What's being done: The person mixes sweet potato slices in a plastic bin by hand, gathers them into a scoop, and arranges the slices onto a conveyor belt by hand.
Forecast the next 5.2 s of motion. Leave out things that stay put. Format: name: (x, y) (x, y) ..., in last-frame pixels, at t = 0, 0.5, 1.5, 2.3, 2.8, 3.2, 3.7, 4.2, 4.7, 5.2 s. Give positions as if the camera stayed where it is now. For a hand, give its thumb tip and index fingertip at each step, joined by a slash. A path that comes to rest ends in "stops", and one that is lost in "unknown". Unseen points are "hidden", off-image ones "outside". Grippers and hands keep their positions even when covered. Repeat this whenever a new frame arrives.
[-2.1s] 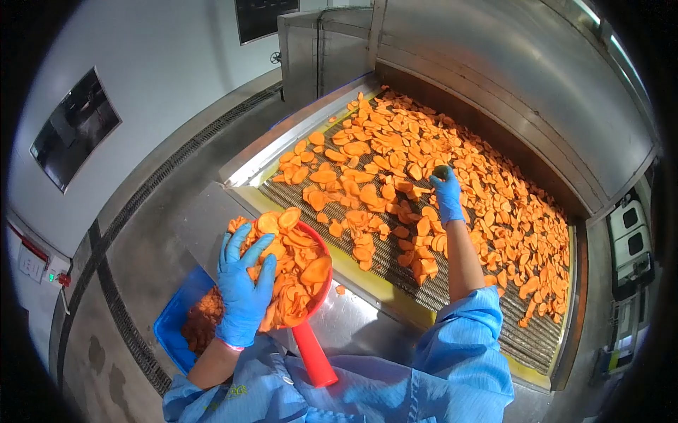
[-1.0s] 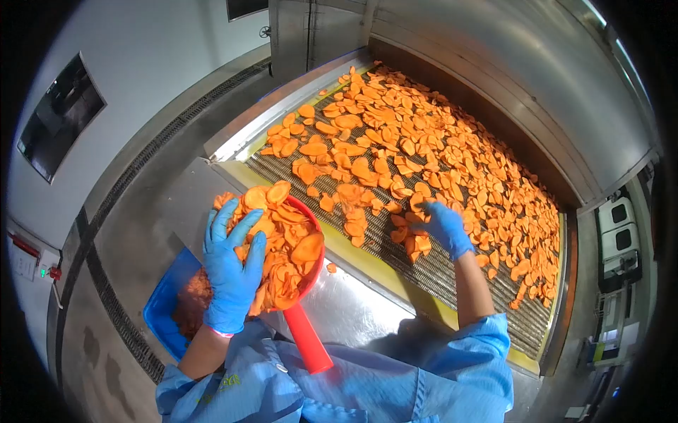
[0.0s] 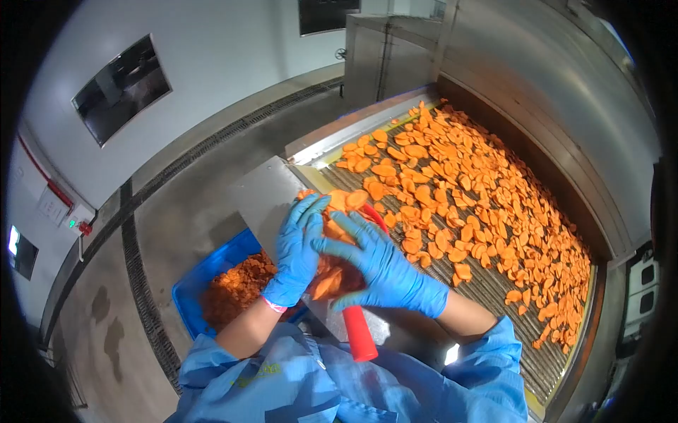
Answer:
handful of sweet potato slices: hidden (320, 251) (374, 217) (521, 281) (519, 301) hidden hidden hidden hidden hidden
left hand: (315, 216)/(327, 202) (287, 207)/(314, 198) (305, 216)/(308, 201) (315, 220)/(325, 210) (321, 223)/(329, 211) (322, 223)/(330, 212) (320, 224)/(327, 213) (323, 225)/(329, 213) (309, 217)/(315, 202) (306, 214)/(312, 197)
right hand: (337, 306)/(320, 242) (314, 283)/(301, 249) (385, 214)/(387, 194) (527, 271)/(522, 271) (526, 302)/(531, 292) (492, 327)/(501, 320) (492, 294)/(501, 278) (476, 281)/(477, 267) (436, 264)/(450, 226) (317, 282)/(303, 235)

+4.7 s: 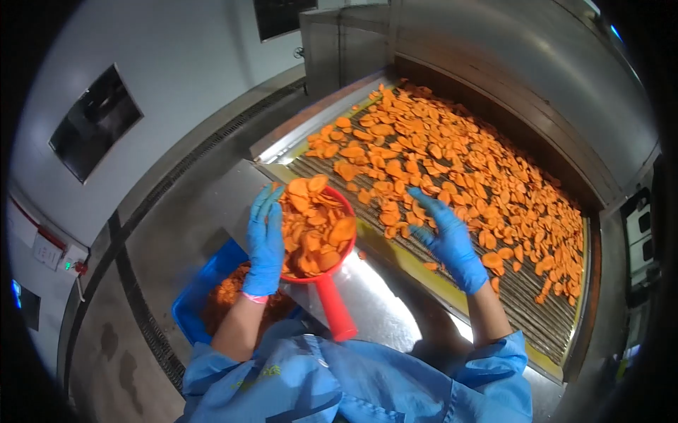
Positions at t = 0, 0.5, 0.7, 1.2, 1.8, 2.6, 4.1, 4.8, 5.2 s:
red plastic scoop: (314, 233) (313, 240) (310, 241) (306, 247) (308, 237) stops
handful of sweet potato slices: hidden (289, 234) (295, 228) (302, 219) (460, 214) (561, 288) (559, 329) (551, 325) hidden
right hand: (409, 232)/(415, 192) (296, 269)/(274, 225) (300, 260)/(283, 229) (300, 236)/(295, 207) (479, 206)/(460, 195) (571, 279)/(574, 274) (574, 322)/(577, 312) (533, 280)/(536, 273) (494, 267)/(496, 252)

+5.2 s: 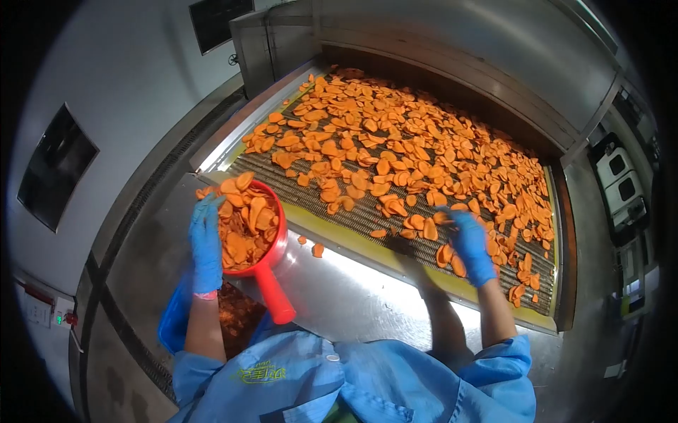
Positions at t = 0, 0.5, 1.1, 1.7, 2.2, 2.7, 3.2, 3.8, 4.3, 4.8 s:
handful of sweet potato slices: hidden hidden (218, 220) (224, 219) (267, 183) (509, 232) (566, 263) (560, 290) (547, 295) hidden
left hand: (212, 206)/(221, 200) (213, 210)/(218, 201) (195, 213)/(190, 201) (202, 209)/(201, 195) (209, 209)/(211, 193) stops
right hand: (441, 226)/(440, 211) (337, 215)/(325, 202) (218, 248)/(184, 196) (226, 240)/(218, 218) (257, 177)/(258, 160) (524, 224)/(518, 219) (573, 250)/(574, 252) (562, 291)/(567, 282) (559, 290)/(558, 290) (535, 275)/(536, 259)

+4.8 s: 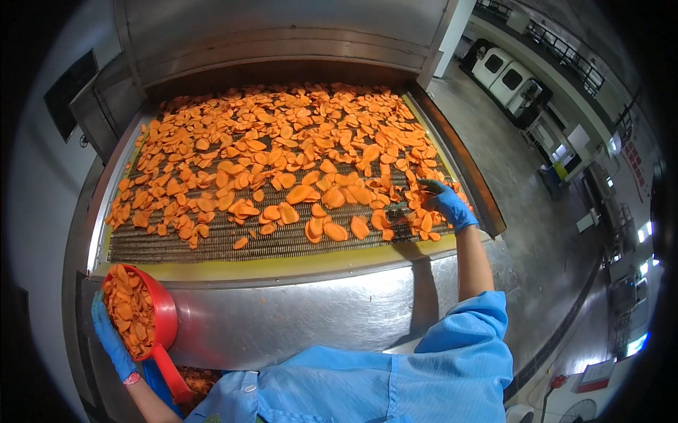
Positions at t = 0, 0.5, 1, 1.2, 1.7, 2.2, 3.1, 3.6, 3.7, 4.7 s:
right hand: (426, 199)/(419, 184) (424, 203)/(419, 181) (421, 185)/(420, 161) (420, 177)/(420, 161) (425, 170)/(430, 155) (412, 224)/(428, 218) (465, 220)/(466, 210) (401, 215)/(407, 206) (421, 192)/(428, 186) (455, 163)/(454, 165)

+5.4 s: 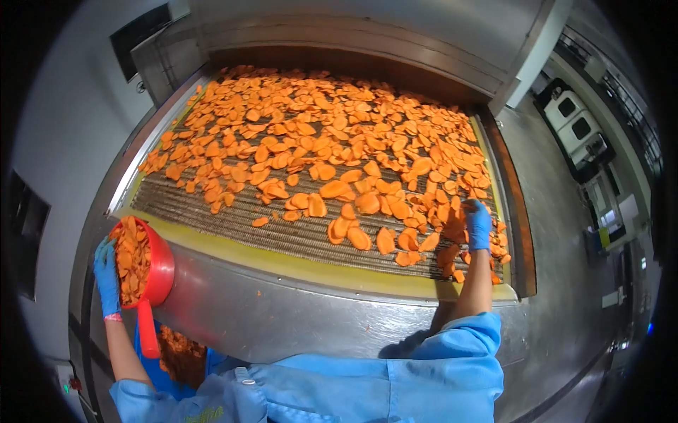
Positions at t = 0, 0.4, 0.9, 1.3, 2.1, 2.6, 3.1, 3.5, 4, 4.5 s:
red plastic scoop: (142, 264) (139, 264) (125, 270) (122, 269) (129, 268) stops
handful of sweet potato slices: hidden hidden hidden (119, 276) (127, 273) (115, 240) (238, 195) (256, 197) (267, 188) (319, 213)
left hand: (109, 249)/(111, 241) (111, 250)/(112, 242) (83, 254)/(95, 236) (75, 258)/(92, 238) (81, 254)/(100, 238) (91, 254)/(106, 244) stops
right hand: (465, 211)/(464, 205) (420, 193)/(419, 177) (124, 305)/(97, 267) (119, 300)/(102, 272) (130, 288)/(115, 275) (104, 251)/(107, 234) (230, 179)/(230, 181) (257, 166)/(252, 174) (269, 169)/(269, 194) (313, 203)/(323, 202)

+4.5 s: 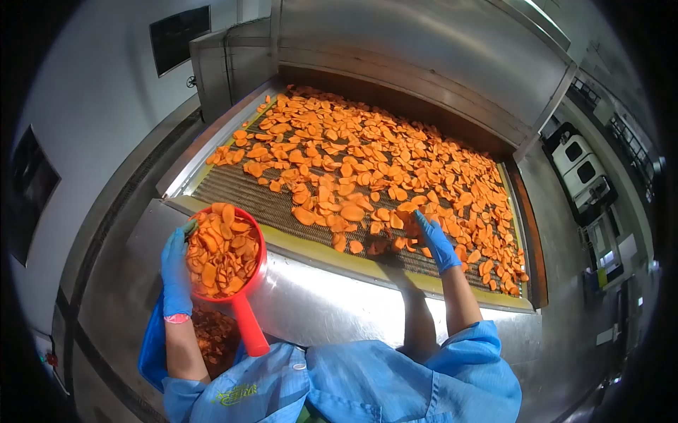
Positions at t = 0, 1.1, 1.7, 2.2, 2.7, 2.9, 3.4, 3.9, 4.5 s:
handful of sweet potato slices: (411, 223) (423, 243) hidden hidden hidden hidden hidden hidden hidden
right hand: (415, 214)/(412, 215) (436, 249)/(438, 228) (446, 258)/(445, 239) (400, 249)/(400, 239) (419, 238)/(419, 231) (411, 245)/(409, 235) (397, 244)/(400, 240) (397, 198)/(403, 186) (322, 197)/(318, 186)

